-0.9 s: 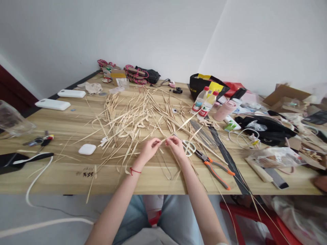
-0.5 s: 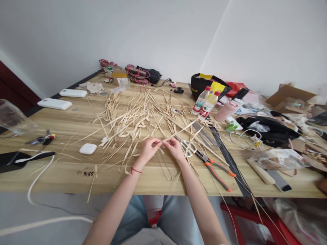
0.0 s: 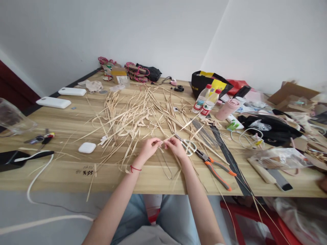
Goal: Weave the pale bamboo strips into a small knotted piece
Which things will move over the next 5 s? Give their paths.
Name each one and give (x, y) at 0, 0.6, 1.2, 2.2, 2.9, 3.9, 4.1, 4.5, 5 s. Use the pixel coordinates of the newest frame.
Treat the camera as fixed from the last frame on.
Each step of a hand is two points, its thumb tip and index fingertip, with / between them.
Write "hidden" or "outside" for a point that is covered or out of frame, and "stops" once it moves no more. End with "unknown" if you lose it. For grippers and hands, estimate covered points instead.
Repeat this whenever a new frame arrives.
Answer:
long pale bamboo strip: (164, 141) (163, 140) (163, 142) (158, 136) (154, 138) (153, 141) (153, 143) (153, 143) (157, 141)
left hand: (162, 143)/(163, 145) (162, 143)/(163, 144) (161, 143)/(161, 144) (158, 139)/(155, 141) (159, 140)/(160, 138) (154, 136)/(158, 137) (155, 137)/(159, 138) (154, 136)/(157, 137) (158, 140)/(161, 139)
right hand: (165, 142)/(165, 144) (162, 145)/(161, 145) (162, 147)/(163, 147) (171, 140)/(171, 142) (168, 141)/(169, 144) (172, 137)/(172, 141) (179, 134)/(177, 137) (170, 139)/(171, 143) (166, 142)/(163, 144)

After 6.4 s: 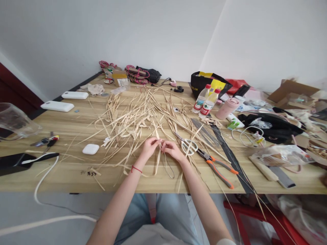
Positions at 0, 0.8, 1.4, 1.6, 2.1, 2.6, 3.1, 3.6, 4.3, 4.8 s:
long pale bamboo strip: (160, 144) (158, 144) (160, 148) (160, 146) (160, 146) (162, 146) (163, 148) (161, 146) (160, 147) (159, 151)
left hand: (162, 141)/(162, 144) (158, 138)/(159, 140) (162, 141)/(163, 144) (162, 142)/(164, 140) (160, 141)/(160, 136) (162, 143)/(161, 141) (164, 145)/(162, 143) (159, 139)/(160, 139) (158, 139)/(160, 141) (156, 140)/(160, 138)
right hand: (162, 150)/(164, 151) (163, 151)/(165, 152) (175, 140)/(177, 143) (172, 142)/(174, 144) (170, 143)/(171, 144) (176, 138)/(178, 142) (181, 136)/(182, 140) (176, 138)/(177, 142) (181, 137)/(182, 141) (183, 136)/(185, 140)

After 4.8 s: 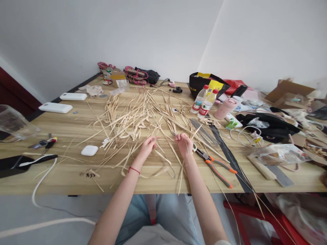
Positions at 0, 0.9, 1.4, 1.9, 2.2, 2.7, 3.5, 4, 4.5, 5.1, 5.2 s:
long pale bamboo strip: (158, 151) (165, 146) (163, 146) (158, 146) (161, 143) (160, 144) (162, 142) (162, 142) (162, 142) (166, 138) (168, 138)
left hand: (156, 141)/(159, 139) (156, 138)/(159, 141) (148, 133)/(158, 140) (154, 137)/(155, 142) (156, 139)/(157, 139) (157, 140)/(157, 138) (161, 144)/(161, 143) (161, 143)/(161, 142) (161, 144)/(161, 145) (162, 146)/(161, 146) (162, 146)/(162, 147)
right hand: (182, 136)/(184, 140) (180, 138)/(182, 142) (174, 140)/(176, 143) (175, 140)/(177, 143) (169, 144)/(171, 141) (164, 146)/(163, 143) (165, 143)/(164, 142) (164, 144)/(162, 143) (165, 143)/(163, 144) (174, 137)/(173, 137) (178, 135)/(177, 135)

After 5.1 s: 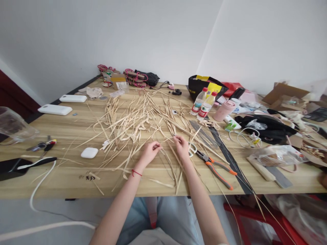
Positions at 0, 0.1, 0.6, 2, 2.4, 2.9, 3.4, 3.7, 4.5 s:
long pale bamboo strip: (167, 140) (168, 140) (169, 154) (168, 138) (165, 138) (163, 138) (168, 140) stops
left hand: (163, 148)/(162, 148) (163, 148)/(162, 149) (151, 138)/(150, 140) (157, 145)/(156, 147) (153, 141)/(156, 140) (160, 141)/(162, 141) (162, 144)/(161, 148) stops
right hand: (175, 139)/(173, 139) (178, 137)/(178, 137) (203, 135)/(201, 136) (185, 145)/(178, 144) (180, 142)/(173, 139) (168, 145)/(165, 138) (178, 136)/(178, 137) (170, 141)/(170, 141) (173, 138)/(172, 138)

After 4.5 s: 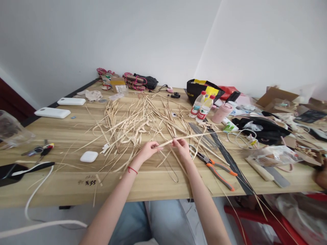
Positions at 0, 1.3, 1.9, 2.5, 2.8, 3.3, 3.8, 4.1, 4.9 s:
long pale bamboo strip: (168, 142) (167, 138) (167, 142) (166, 142) (168, 135) (168, 141) (166, 145) stops
left hand: (163, 149)/(161, 151) (148, 140)/(148, 141) (156, 145)/(156, 145) (152, 142)/(151, 144) (137, 136)/(136, 137) (161, 147)/(160, 143) (161, 148)/(159, 147) stops
right hand: (174, 140)/(174, 140) (180, 138)/(180, 140) (173, 141)/(172, 143) (177, 140)/(177, 142) (185, 137)/(186, 140) (172, 142)/(171, 143) (167, 146)/(167, 148) stops

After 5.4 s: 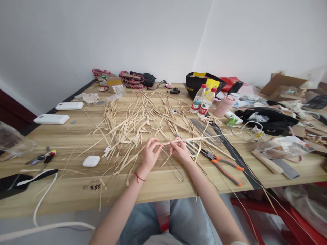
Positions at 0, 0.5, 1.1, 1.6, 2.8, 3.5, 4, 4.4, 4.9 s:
long pale bamboo strip: (168, 143) (167, 143) (167, 144) (168, 144) (168, 142) (168, 140) (168, 137) (176, 132) (168, 142)
left hand: (162, 147)/(162, 147) (158, 144)/(161, 143) (162, 148)/(162, 147) (162, 147)/(160, 143) (162, 148)/(162, 149) (155, 142)/(154, 143) (147, 139)/(146, 140) (135, 137)/(134, 137) (161, 146)/(162, 144)
right hand: (172, 143)/(172, 145) (172, 143)/(172, 145) (171, 144)/(171, 145) (172, 143)/(172, 145) (173, 142)/(173, 145) (177, 139)/(177, 142) (183, 137)/(182, 139) (189, 134)/(188, 136) (173, 142)/(174, 144)

